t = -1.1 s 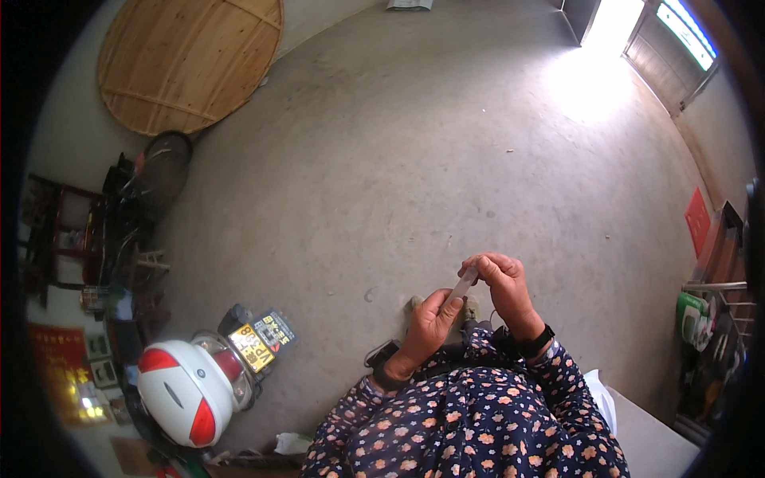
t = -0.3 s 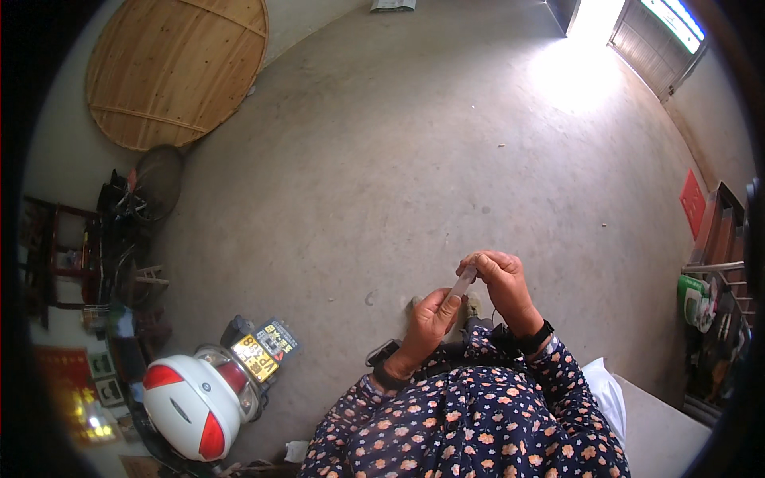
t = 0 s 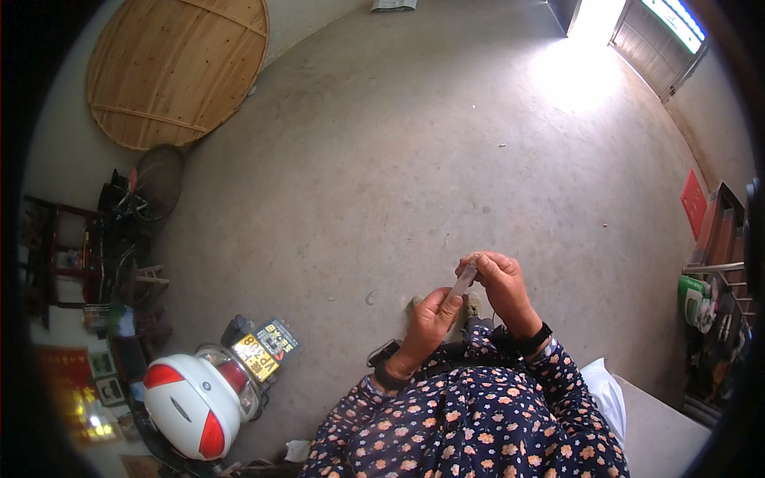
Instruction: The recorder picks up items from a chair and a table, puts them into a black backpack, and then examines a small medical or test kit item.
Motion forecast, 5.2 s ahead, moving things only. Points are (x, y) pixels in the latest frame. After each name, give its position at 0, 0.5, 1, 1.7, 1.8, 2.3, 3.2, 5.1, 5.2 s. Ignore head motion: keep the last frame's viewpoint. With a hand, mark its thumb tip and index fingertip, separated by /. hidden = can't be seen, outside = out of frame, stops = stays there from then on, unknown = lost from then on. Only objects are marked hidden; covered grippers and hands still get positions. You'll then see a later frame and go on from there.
small clear plastic test tube: (461, 283) (464, 282) (465, 288) (465, 286) (464, 286) (464, 285) (456, 267) (444, 267) (437, 265)
left hand: (458, 298)/(465, 300) (463, 303)/(455, 296) (465, 307)/(457, 298) (461, 300)/(469, 306) (459, 300)/(469, 306) (457, 298)/(471, 306) (454, 287)/(461, 286) (445, 281)/(436, 266) (436, 280)/(428, 263)
right hand: (482, 260)/(466, 265) (498, 256)/(475, 262) (490, 265)/(474, 271) (484, 260)/(471, 270) (483, 260)/(470, 270) unknown

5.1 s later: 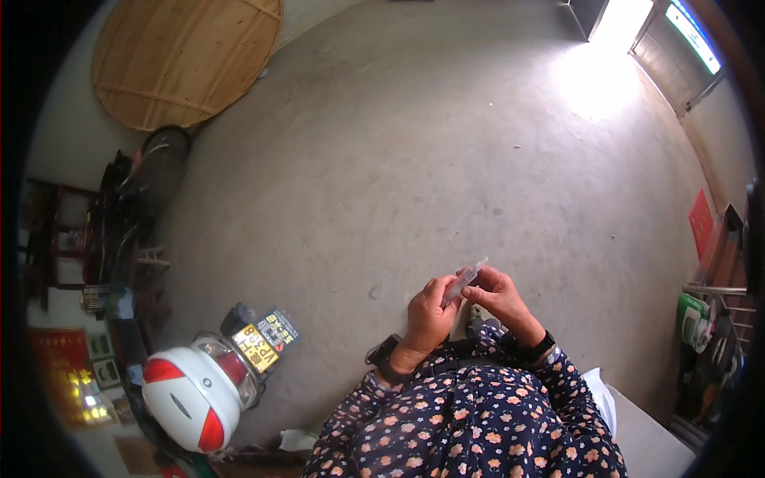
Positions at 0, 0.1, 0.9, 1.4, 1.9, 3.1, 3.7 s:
small clear plastic test tube: (464, 281) (456, 279) (458, 238) (516, 160) (498, 78) (525, 0) outside
left hand: (462, 295)/(455, 279) (454, 294)/(447, 277) (458, 254)/(450, 238) (519, 172)/(513, 162) (505, 84)/(499, 84) (530, 5)/(525, 4) outside
right hand: (467, 291)/(462, 276) (459, 289)/(455, 274) (478, 231)/(473, 220) (532, 152)/(526, 152) (509, 72)/(510, 73) outside/(537, 4) outside

